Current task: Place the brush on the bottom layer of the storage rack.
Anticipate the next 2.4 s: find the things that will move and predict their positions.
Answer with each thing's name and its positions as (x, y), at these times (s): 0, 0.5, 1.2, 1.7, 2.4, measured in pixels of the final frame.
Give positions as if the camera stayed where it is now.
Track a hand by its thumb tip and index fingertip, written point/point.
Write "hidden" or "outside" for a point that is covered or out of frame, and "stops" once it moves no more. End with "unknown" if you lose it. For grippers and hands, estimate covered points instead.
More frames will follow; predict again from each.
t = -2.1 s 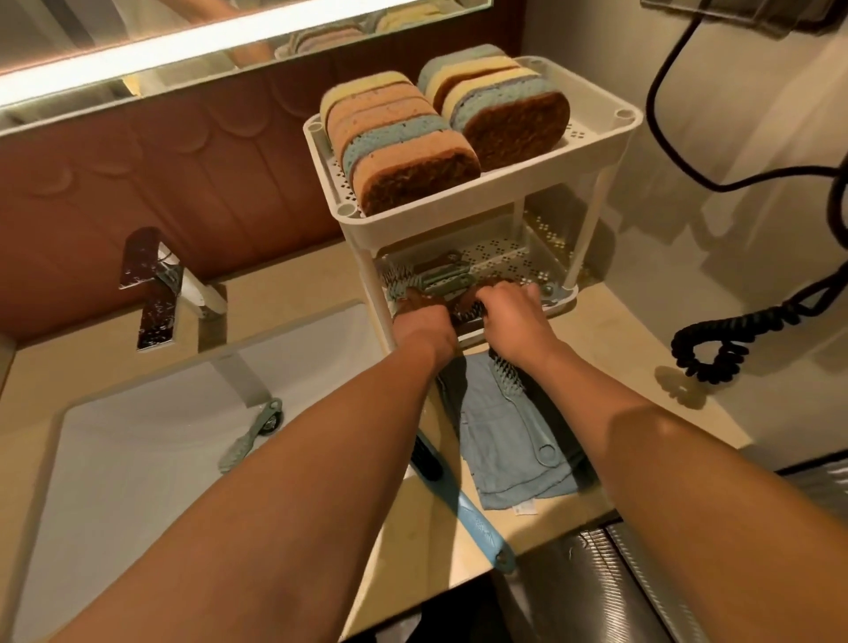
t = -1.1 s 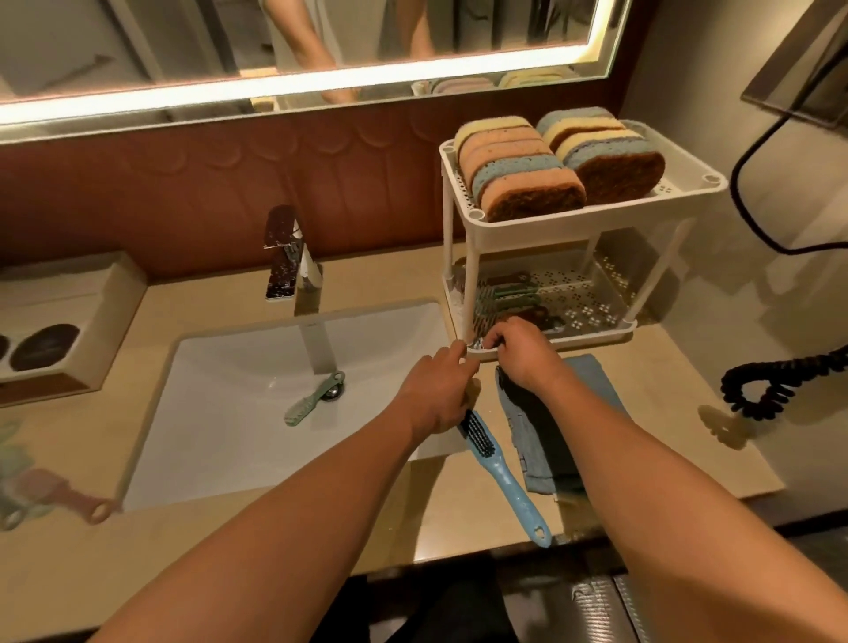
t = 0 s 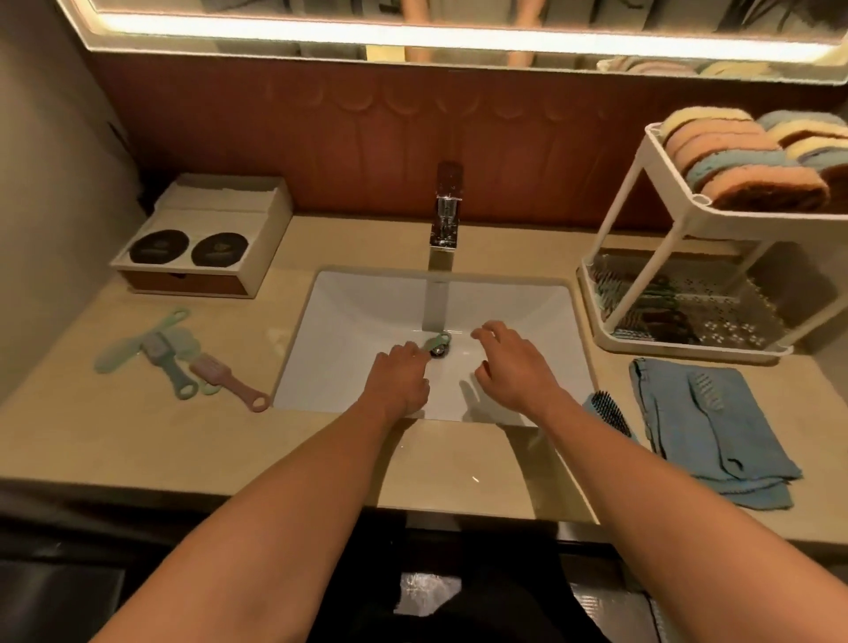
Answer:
small pale green brush: (432, 345) (420, 349) (391, 362) (303, 333) (280, 349)
left hand: (423, 377)/(425, 353) (393, 371)/(396, 355) (366, 357)/(373, 337) (252, 332)/(263, 309) (215, 370)/(240, 351)
right hand: (483, 362)/(476, 330) (421, 357)/(414, 347) (393, 357)/(391, 349) (299, 334)/(300, 322) (272, 350)/(272, 337)

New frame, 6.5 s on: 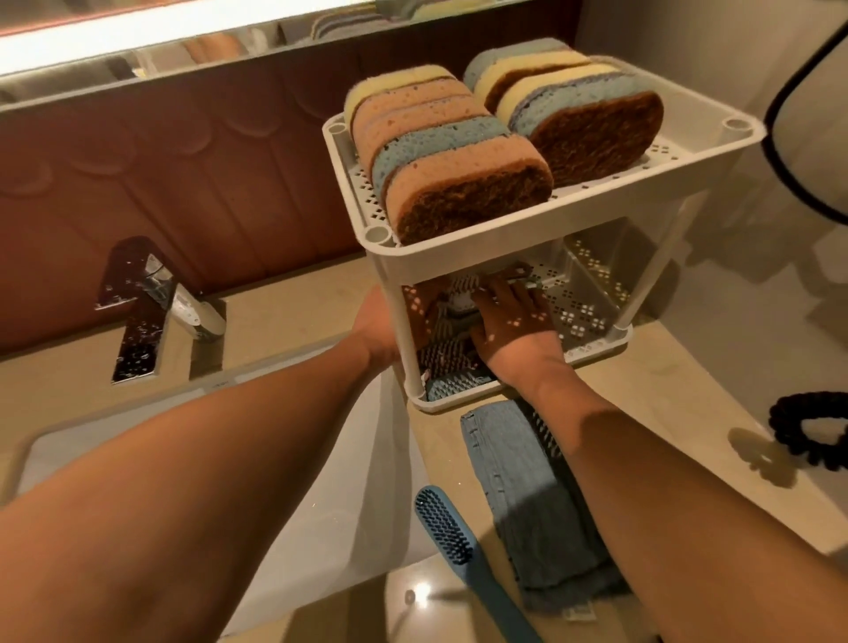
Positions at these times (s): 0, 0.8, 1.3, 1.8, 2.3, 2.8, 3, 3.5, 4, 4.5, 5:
small teal brush: hidden outside outside outside outside outside outside (46, 568) (272, 421) (393, 346) hidden
small pale green brush: hidden outside outside outside outside outside outside (88, 593) (407, 462) (520, 365) (490, 335)
left hand: (444, 308)/(440, 292) (264, 443)/(269, 396) outside outside outside outside outside outside (207, 449)/(225, 425) (370, 350)/(379, 344) (449, 330)/(446, 309)
right hand: (476, 326)/(474, 292) (278, 446)/(303, 429) outside outside outside outside outside (134, 555)/(87, 531) (399, 449)/(359, 419) (512, 379)/(475, 343) (507, 354)/(493, 320)

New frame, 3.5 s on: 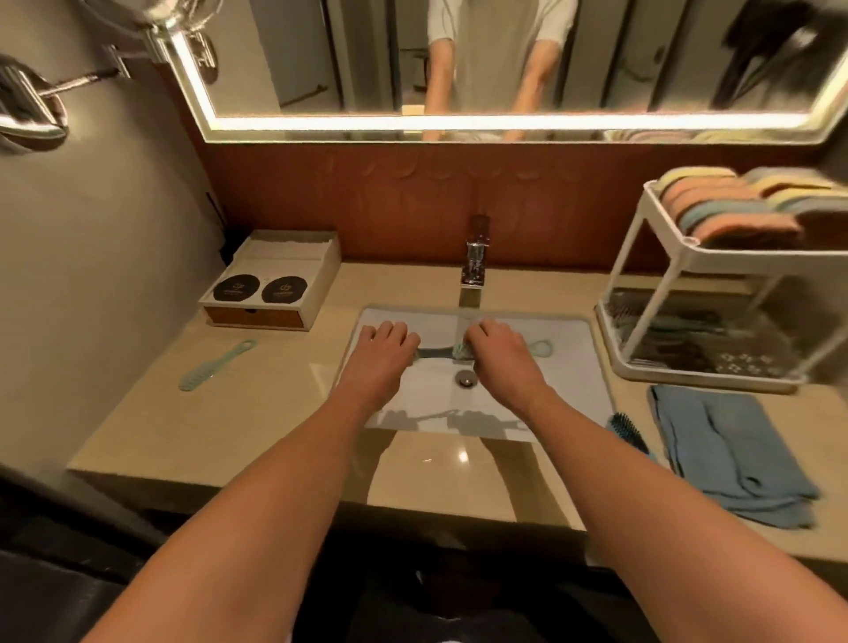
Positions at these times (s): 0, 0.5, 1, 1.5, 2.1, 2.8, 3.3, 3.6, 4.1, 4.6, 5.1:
small teal brush: (429, 353) (548, 330) (615, 322) hidden hidden hidden hidden hidden hidden hidden hidden
small pale green brush: (501, 350) (654, 359) (720, 348) (687, 338) (678, 341) hidden hidden hidden hidden hidden hidden
left hand: (390, 359)/(412, 343) (515, 329)/(527, 321) (603, 318)/(610, 317) (657, 326)/(656, 314) (657, 324)/(662, 314) (649, 337)/(660, 328) (651, 337)/(660, 327) (652, 338)/(659, 326) (617, 341)/(626, 322) (518, 354)/(524, 327) (346, 374)/(346, 346)
right hand: (483, 359)/(468, 338) (628, 367)/(608, 342) (701, 364)/(679, 335) (690, 358)/(684, 335) (679, 362)/(680, 347) (676, 361)/(685, 348) (669, 356)/(664, 333) (675, 356)/(668, 331) (667, 344)/(662, 343) (541, 354)/(533, 337) (380, 370)/(371, 355)

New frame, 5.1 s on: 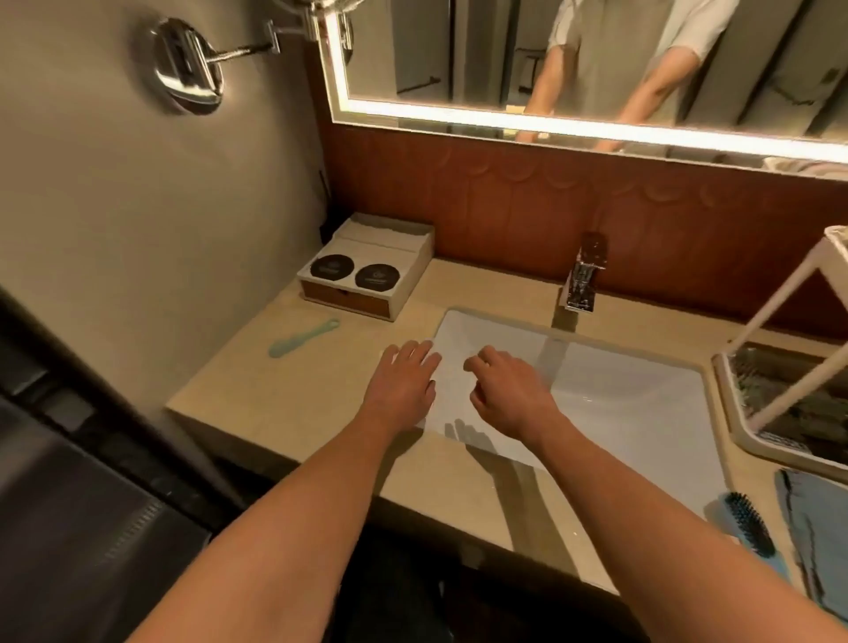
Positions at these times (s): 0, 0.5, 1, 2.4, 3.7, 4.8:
slim mint green brush: (303, 338) (303, 338) (311, 338) (703, 422) outside hidden
left hand: (436, 377)/(439, 348) (310, 354)/(309, 333) (295, 365)/(301, 335) (672, 413)/(705, 412) (813, 490)/(820, 457) (820, 500)/(824, 455)
right hand: (475, 383)/(466, 364) (346, 365)/(342, 348) (354, 371)/(356, 363) (716, 442)/(716, 414) outside outside

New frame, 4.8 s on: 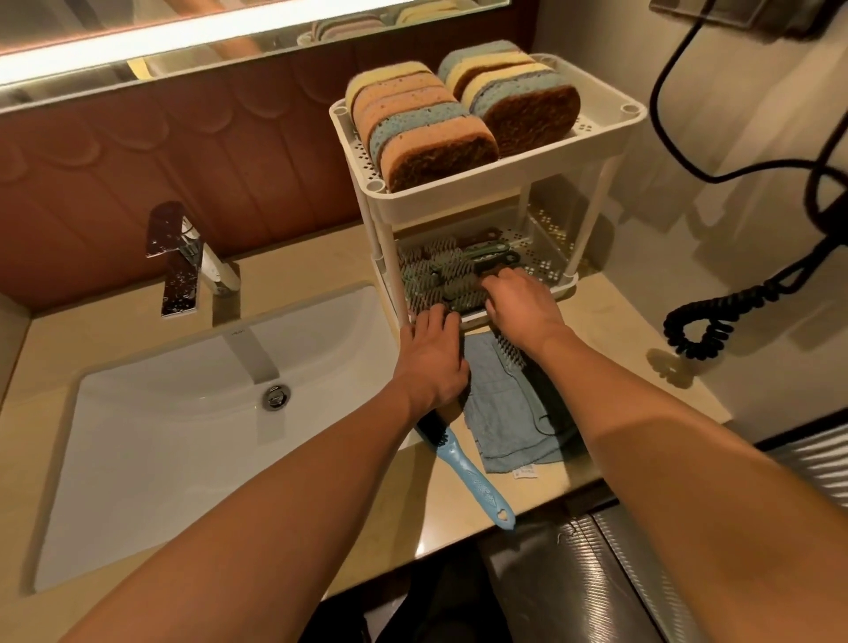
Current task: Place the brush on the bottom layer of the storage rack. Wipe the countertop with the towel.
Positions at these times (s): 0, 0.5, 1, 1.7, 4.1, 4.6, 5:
small gray-blue brush: (525, 379) (504, 341) (468, 297) hidden hidden hidden hidden
long blue brush with dark bristles: (464, 467) (464, 467) (464, 467) (462, 458) (529, 252) stops
left hand: (465, 357)/(456, 314) (472, 377)/(469, 334) (467, 373)/(462, 350) (422, 400)/(425, 385) (493, 289)/(494, 273) (498, 286)/(496, 278) (504, 353)/(498, 344)
right hand: (495, 295)/(489, 287) (494, 342)/(502, 327) (480, 302)/(468, 284) (461, 400)/(453, 382) (520, 272)/(552, 259) (509, 266)/(524, 251) (519, 308)/(512, 290)

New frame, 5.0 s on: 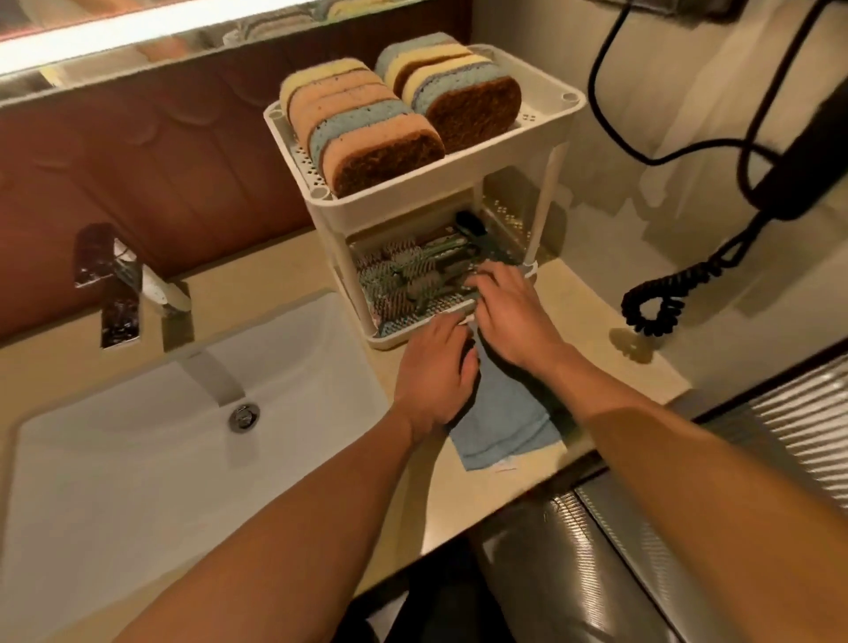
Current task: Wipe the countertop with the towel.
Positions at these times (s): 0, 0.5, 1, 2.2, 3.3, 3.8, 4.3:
folded blue towel: (504, 404) (480, 423) (444, 486) outside outside outside outside
left hand: (473, 349)/(467, 340) (474, 433)/(457, 384) (427, 500)/(412, 445) outside/(84, 620) outside outside outside
right hand: (484, 303)/(475, 285) (471, 402)/(475, 358) (431, 464)/(430, 414) outside/(125, 574) outside outside outside

